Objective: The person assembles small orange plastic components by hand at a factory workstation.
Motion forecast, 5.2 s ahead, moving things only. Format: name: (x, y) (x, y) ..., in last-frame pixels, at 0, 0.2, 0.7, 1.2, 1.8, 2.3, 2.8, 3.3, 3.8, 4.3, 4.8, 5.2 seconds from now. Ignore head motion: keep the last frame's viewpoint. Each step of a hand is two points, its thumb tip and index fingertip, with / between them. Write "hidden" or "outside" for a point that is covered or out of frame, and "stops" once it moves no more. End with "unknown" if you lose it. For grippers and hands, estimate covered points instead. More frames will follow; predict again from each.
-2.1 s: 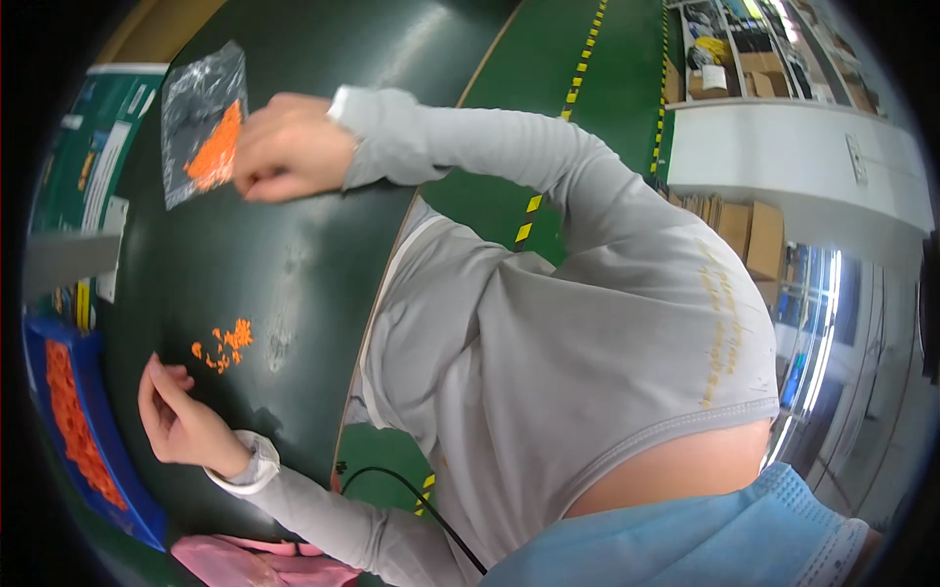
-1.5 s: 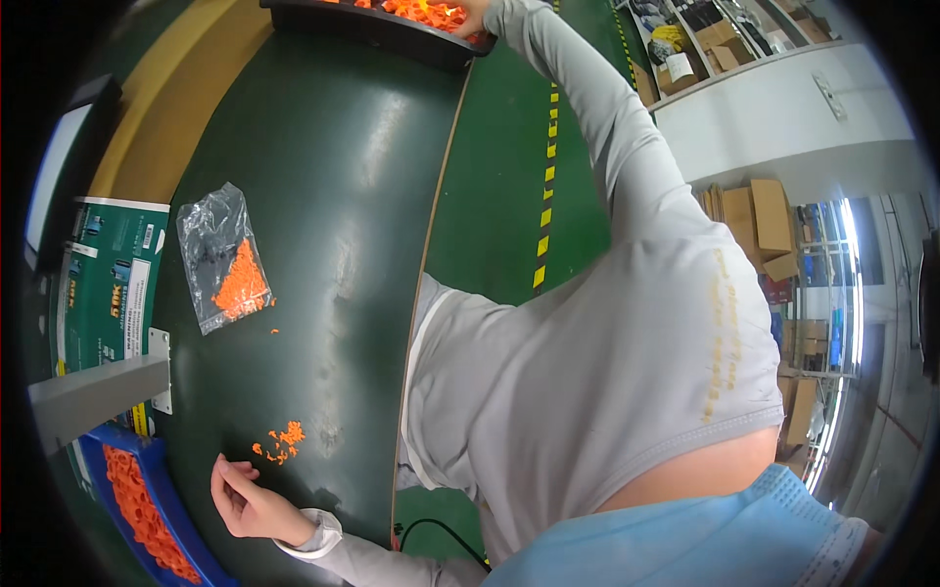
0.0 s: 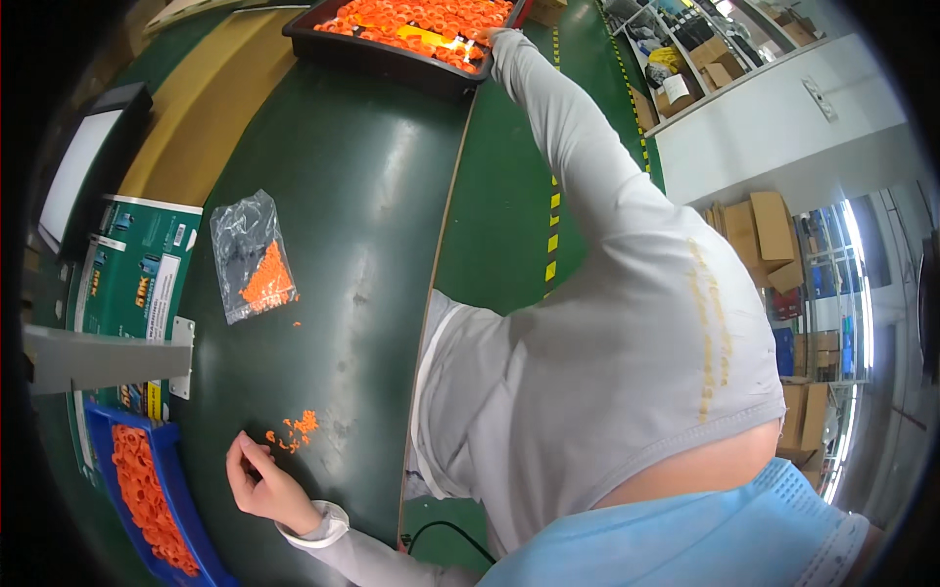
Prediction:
black tray of orange rings: (404, 35) (351, 79) (386, 83) (355, 94) (329, 111) (323, 122) (212, 263) stops
handful of orange plastic rings: hidden hidden hidden hidden hidden hidden hidden hidden hidden hidden (248, 233) (270, 224)
left hand: (242, 439)/(244, 434) (251, 475)/(253, 470) (248, 460)/(248, 456) (249, 463)/(246, 458) (248, 461)/(247, 456) (253, 456)/(250, 452) (252, 423)/(246, 420) (259, 427)/(263, 431) (261, 425)/(264, 430) (260, 448)/(256, 446) stops
right hand: (472, 35)/(482, 44) (418, 68)/(422, 75) (476, 67)/(476, 66) (464, 44)/(464, 37) (440, 51)/(438, 44) (428, 68)/(432, 71) (397, 19)/(396, 11) (347, 66)/(326, 48) (336, 74)/(326, 47) (297, 59)/(299, 36) (265, 273)/(220, 225) (258, 97)/(255, 85)

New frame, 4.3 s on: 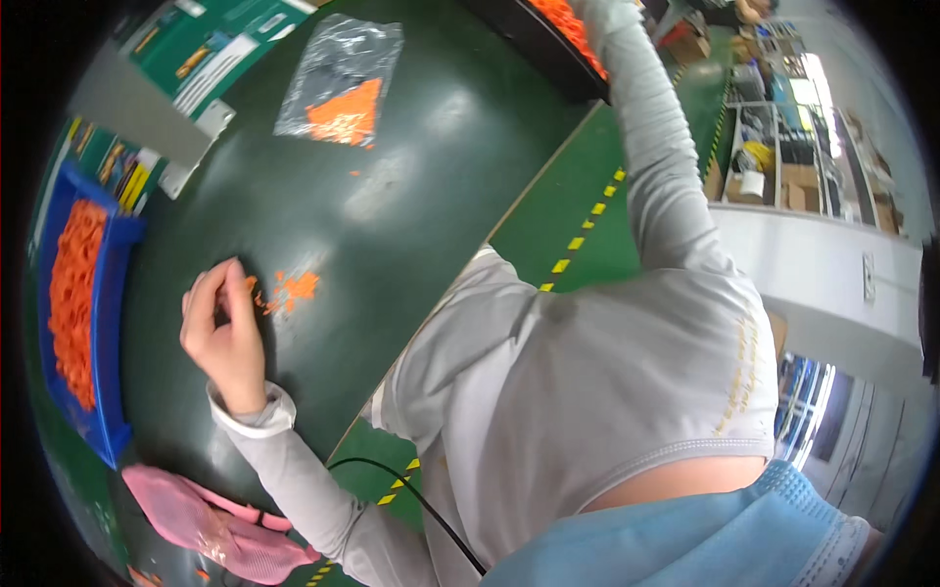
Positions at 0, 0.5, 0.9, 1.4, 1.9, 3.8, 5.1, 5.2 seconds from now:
handful of orange plastic rings: hidden (384, 43) (422, 54) stops
handful of orange plastic rings: hidden hidden hidden hidden outside (450, 45) stops
left hand: (236, 268)/(233, 264) (230, 272)/(231, 269) (228, 272)/(229, 269) (242, 271)/(242, 271) (258, 254)/(256, 257) (245, 269)/(243, 258) (241, 269)/(240, 258) (240, 277)/(236, 267)
right hand: outside (371, 92)/(362, 15) outside outside outside (607, 57)/outside (506, 10)/outside (493, 9)/outside

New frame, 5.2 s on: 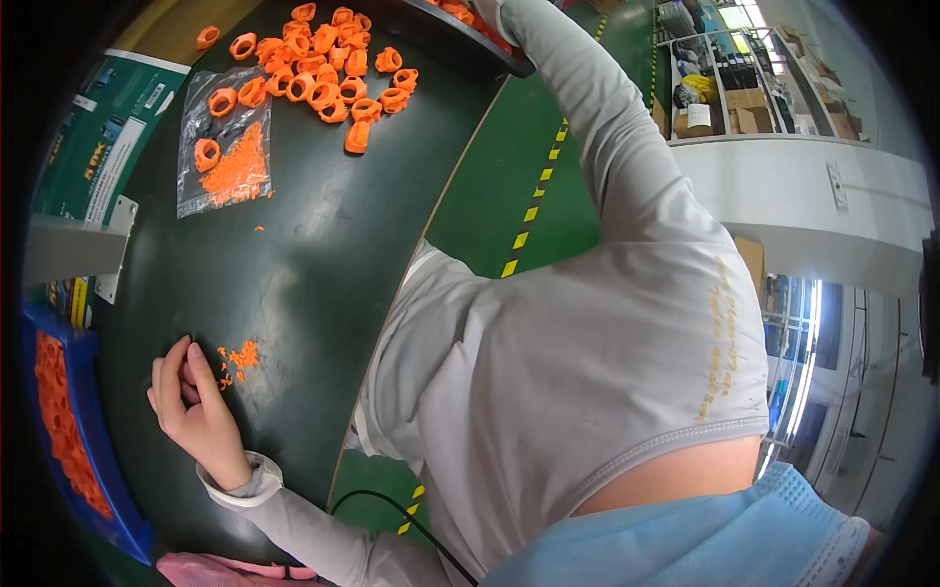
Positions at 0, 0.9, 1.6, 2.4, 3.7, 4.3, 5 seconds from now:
handful of orange plastic rings: hidden (374, 24) (332, 33) hidden hidden hidden hidden
right hand: (393, 1)/outside outside (313, 61)/outside (242, 26)/(256, 17) outside outside outside

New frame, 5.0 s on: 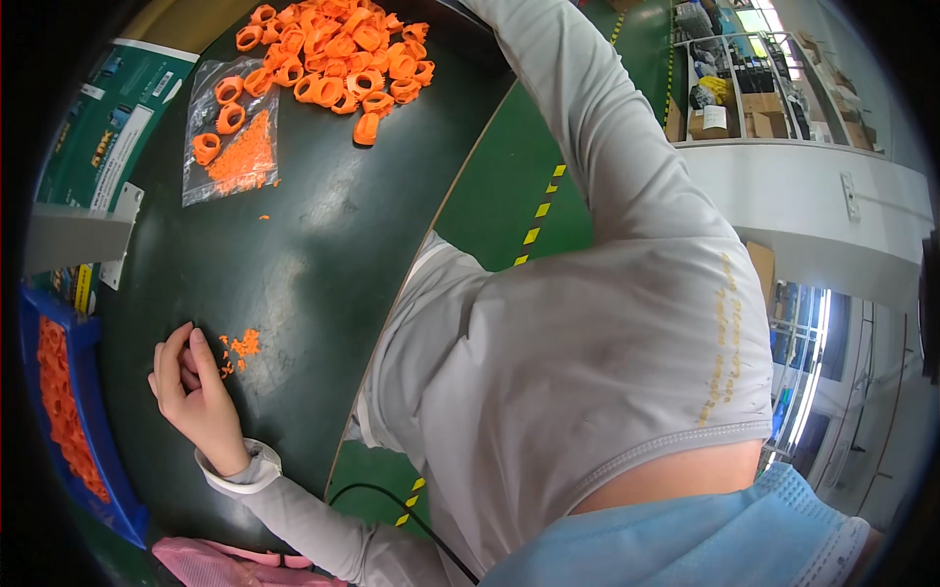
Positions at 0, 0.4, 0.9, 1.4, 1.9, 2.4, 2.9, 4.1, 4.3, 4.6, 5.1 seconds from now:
handful of orange plastic rings: hidden hidden hidden (255, 67) (232, 126) hidden hidden hidden hidden hidden hidden
orange plastic ring: hidden hidden hidden hidden (217, 243) (222, 234) (146, 349) (157, 329) (159, 317) stops
left hand: (195, 334)/(190, 328) (196, 343)/(191, 337) (195, 332)/(190, 326) (194, 332)/(192, 327) (197, 329)/(192, 326) (192, 333)/(186, 329) (148, 357)/(143, 329) (148, 334)/(145, 296) (152, 331)/(152, 290) stops
right hand: outside outside outside (280, 74)/(240, 47) (271, 121)/(211, 106) (262, 209)/(227, 189) (186, 360)/(135, 356) (175, 242)/(162, 243) (159, 282)/(141, 276) (174, 234)/(158, 237) (200, 199)/(181, 214)

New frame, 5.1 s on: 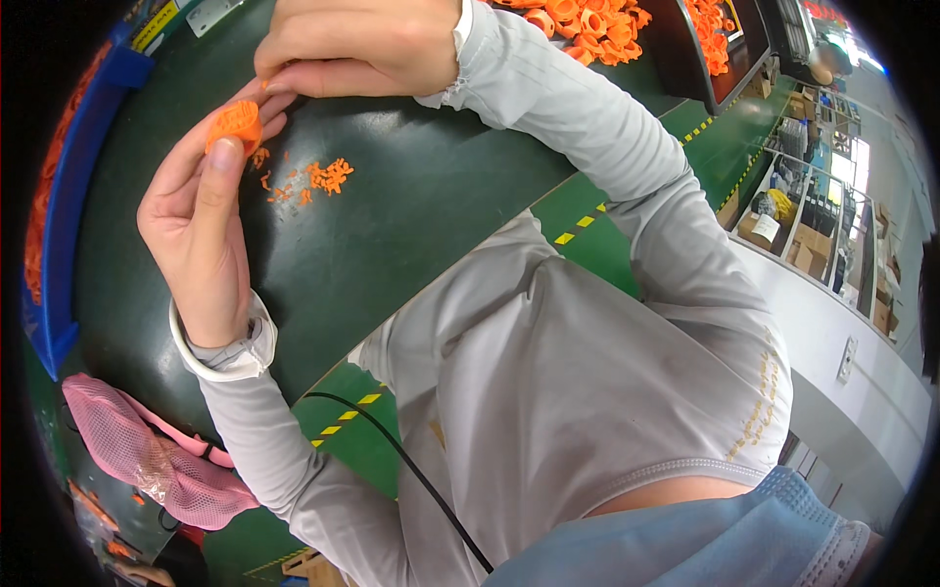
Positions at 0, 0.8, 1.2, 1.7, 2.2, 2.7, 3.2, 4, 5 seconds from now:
orange plastic ring: (233, 126) (226, 133) (243, 130) (239, 124) (231, 118) (238, 111) (237, 106) (236, 116) (223, 122)
tiny orange plastic insert: (266, 84) (237, 67) (230, 108) hidden hidden hidden hidden hidden hidden
left hand: (221, 139)/(245, 92) (237, 145)/(229, 106) (255, 145)/(236, 109) (248, 134)/(237, 99) (239, 127)/(228, 92) (244, 123)/(233, 88) (236, 120)/(233, 87) (241, 125)/(237, 94) (221, 132)/(226, 99)
right hand: (365, 34)/(336, 34) (267, 73)/(275, 51) (258, 101)/(263, 77) (311, 61)/(297, 54) (249, 92)/(239, 80) (267, 74)/(261, 58) (253, 68)/(258, 59) (251, 72)/(270, 58) (230, 105)/(234, 91)

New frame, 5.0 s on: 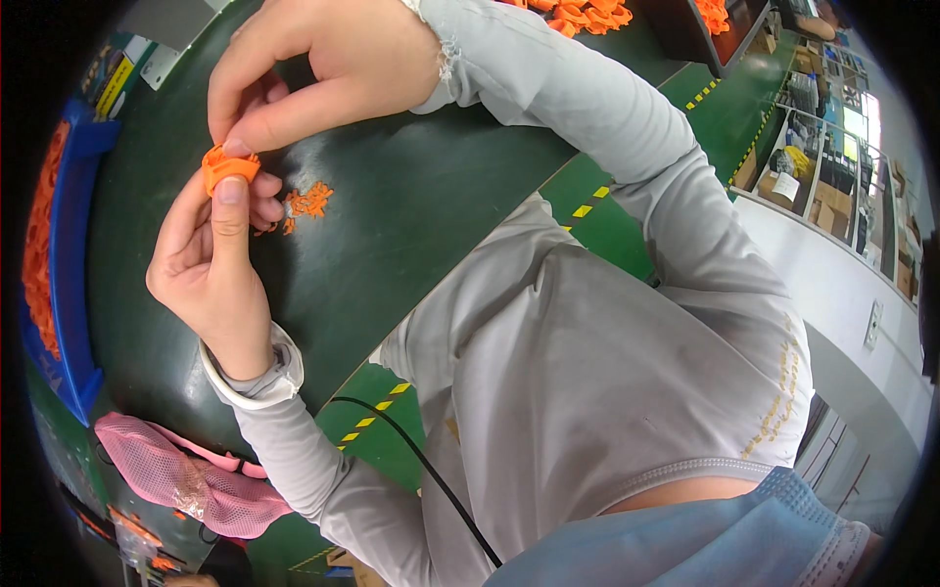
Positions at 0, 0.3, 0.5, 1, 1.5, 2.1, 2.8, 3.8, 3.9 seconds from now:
orange plastic ring: (231, 167) (234, 170) (235, 176) (188, 179) (225, 168) (235, 183) (250, 187) (229, 170) (227, 169)
left hand: (231, 179)/(229, 146) (236, 179)/(230, 147) (239, 181)/(230, 150) (190, 190)/(197, 157) (184, 192)/(191, 159) (207, 186)/(202, 176) (228, 183)/(223, 177) (208, 177)/(202, 177) (208, 177)/(201, 178)
right hand: (234, 157)/(234, 140) (228, 157)/(231, 142) (226, 160)/(232, 145) (218, 191)/(206, 152) (242, 183)/(230, 152) (253, 187)/(258, 162) (265, 163)/(279, 140) (243, 190)/(230, 155) (245, 183)/(234, 152)

